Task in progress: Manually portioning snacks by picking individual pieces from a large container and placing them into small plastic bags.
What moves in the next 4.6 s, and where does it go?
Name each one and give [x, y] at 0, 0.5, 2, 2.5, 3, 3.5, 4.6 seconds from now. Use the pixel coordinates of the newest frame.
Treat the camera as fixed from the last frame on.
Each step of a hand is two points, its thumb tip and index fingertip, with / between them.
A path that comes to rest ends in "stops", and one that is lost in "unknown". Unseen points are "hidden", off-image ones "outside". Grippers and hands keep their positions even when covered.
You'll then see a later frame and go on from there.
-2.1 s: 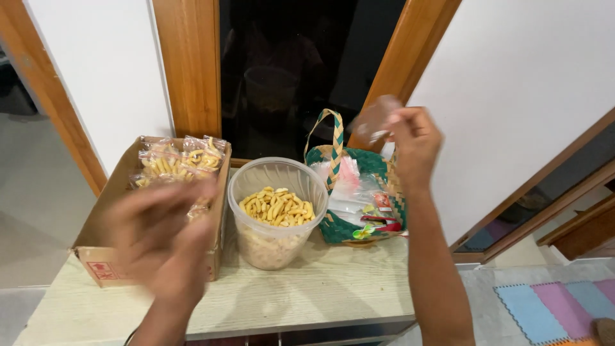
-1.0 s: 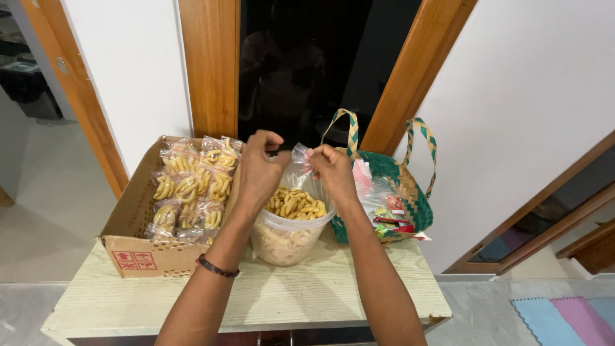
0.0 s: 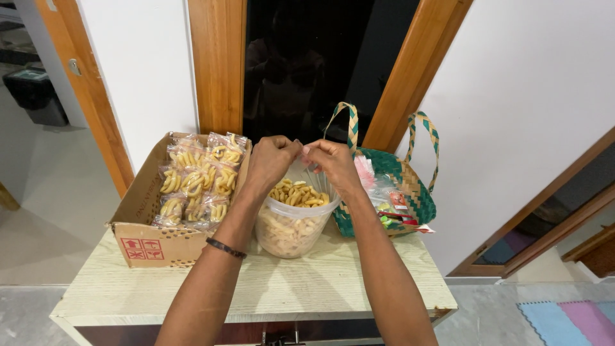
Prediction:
small clear zip bag: [304, 159] [306, 161] [305, 162] [305, 161] [301, 156] [305, 157] [290, 145]
left hand: [300, 149]/[295, 162] [303, 149]/[299, 162] [303, 152]/[298, 161] [300, 154]/[297, 163] [313, 163]/[305, 147] [315, 171]/[311, 144] [305, 152]/[291, 130]
right hand: [303, 148]/[300, 152] [306, 152]/[302, 154] [307, 160]/[304, 158] [306, 161]/[303, 160] [314, 159]/[307, 153] [309, 157]/[307, 147] [315, 147]/[312, 144]

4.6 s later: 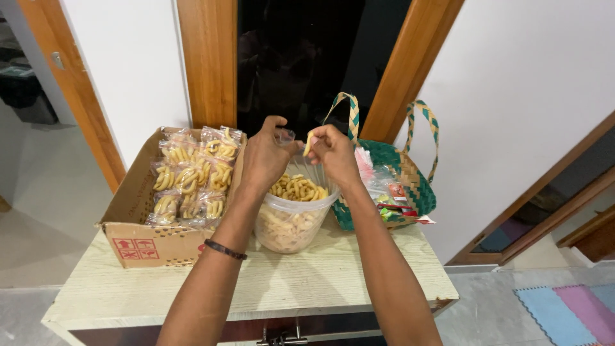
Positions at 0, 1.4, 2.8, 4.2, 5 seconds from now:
small clear zip bag: [285, 138] [280, 138] [278, 135] [294, 149] [301, 152]
left hand: [301, 146]/[286, 123] [294, 141]/[282, 118] [295, 138]/[280, 118] [295, 152]/[287, 122] [292, 143]/[298, 130]
right hand: [311, 140]/[308, 137] [303, 147]/[298, 146] [283, 218]/[279, 215] [310, 144]/[308, 145] [310, 151]/[306, 151]

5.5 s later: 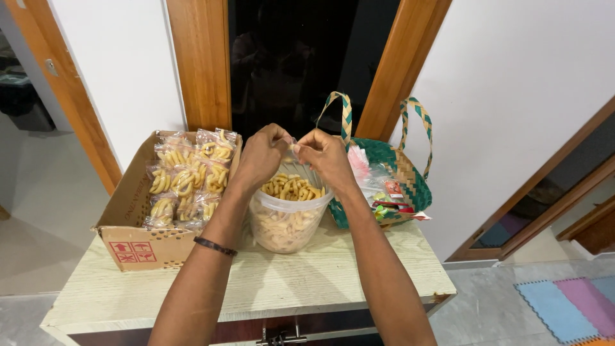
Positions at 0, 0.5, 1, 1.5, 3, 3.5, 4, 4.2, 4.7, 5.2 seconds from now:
curved yellow snack piece: hidden hidden hidden hidden [300, 136] [299, 137] [295, 140] [293, 141] [291, 147] hidden
left hand: [288, 140]/[291, 144] [289, 142]/[292, 147] [275, 131]/[284, 134] [276, 132]/[283, 135] [277, 135]/[283, 139] [280, 136]/[285, 140] [281, 137]/[285, 141] [280, 137]/[286, 139] [282, 137]/[288, 142] [290, 143]/[294, 147]
right hand: [297, 152]/[296, 149] [291, 154]/[289, 150] [300, 159]/[291, 158] [294, 187]/[285, 188] [311, 136]/[307, 132] [311, 136]/[306, 133] [303, 140]/[302, 135] [299, 143]/[300, 139] [296, 151]/[293, 143] [295, 153]/[296, 148]

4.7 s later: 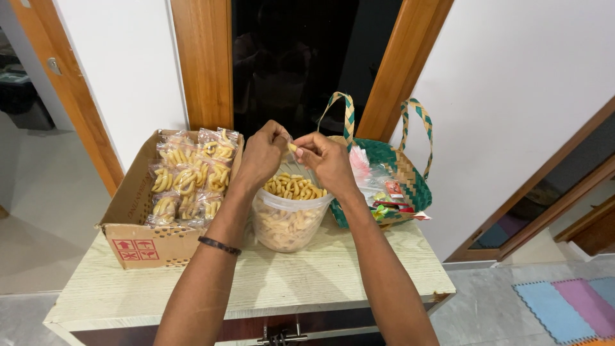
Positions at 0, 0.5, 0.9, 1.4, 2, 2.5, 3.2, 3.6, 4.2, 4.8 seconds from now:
right hand: [296, 151]/[294, 143] [295, 153]/[296, 148] [293, 152]/[298, 142] [284, 199]/[278, 199] [290, 174]/[284, 169] [307, 144]/[304, 135] [297, 149]/[299, 140] [298, 153]/[296, 149] [300, 147]/[294, 144] [299, 152]/[290, 148]

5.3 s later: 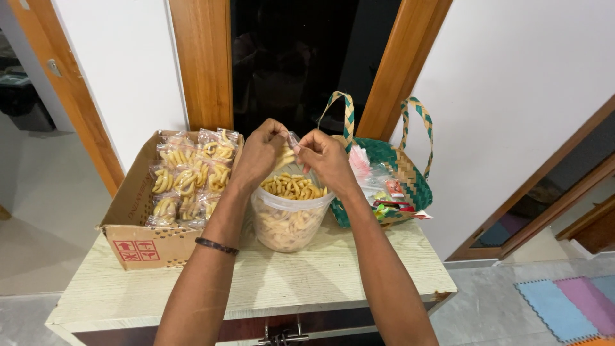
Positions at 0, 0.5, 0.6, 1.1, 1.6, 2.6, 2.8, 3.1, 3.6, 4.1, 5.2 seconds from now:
small clear zip bag: [287, 154] [294, 159] [294, 160] [234, 126] [167, 146] [178, 152] stops
small clear zip bag: hidden hidden hidden hidden hidden hidden hidden hidden hidden [386, 163] [304, 144]
left hand: [283, 135]/[289, 139] [292, 149]/[296, 138] [291, 150]/[295, 137] [230, 114]/[229, 101] [182, 159]/[189, 157] [208, 137]/[205, 128] [261, 142]/[262, 133] [297, 170]/[296, 164] [312, 189]/[309, 183] [314, 178]/[311, 174] [304, 160]/[303, 128]
right hand: [294, 150]/[293, 148] [300, 145]/[303, 138] [302, 146]/[304, 137] [284, 188]/[277, 174] [282, 196]/[274, 186] [267, 180]/[263, 171] [298, 131]/[291, 122] [382, 142]/[378, 139] [382, 182]/[377, 175] [393, 158]/[391, 162] [305, 147]/[299, 155]

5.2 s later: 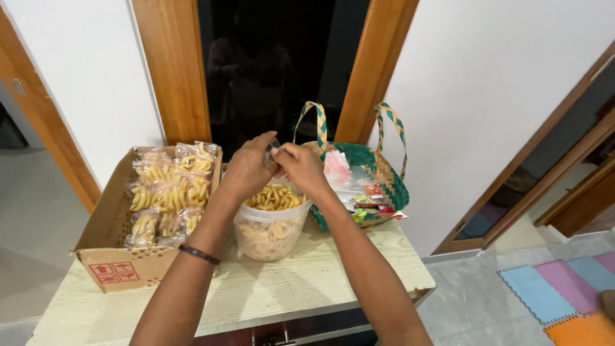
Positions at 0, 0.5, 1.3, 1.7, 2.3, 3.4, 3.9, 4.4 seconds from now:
left hand: [276, 164]/[274, 133] [272, 146]/[271, 155] [273, 151]/[273, 160] stops

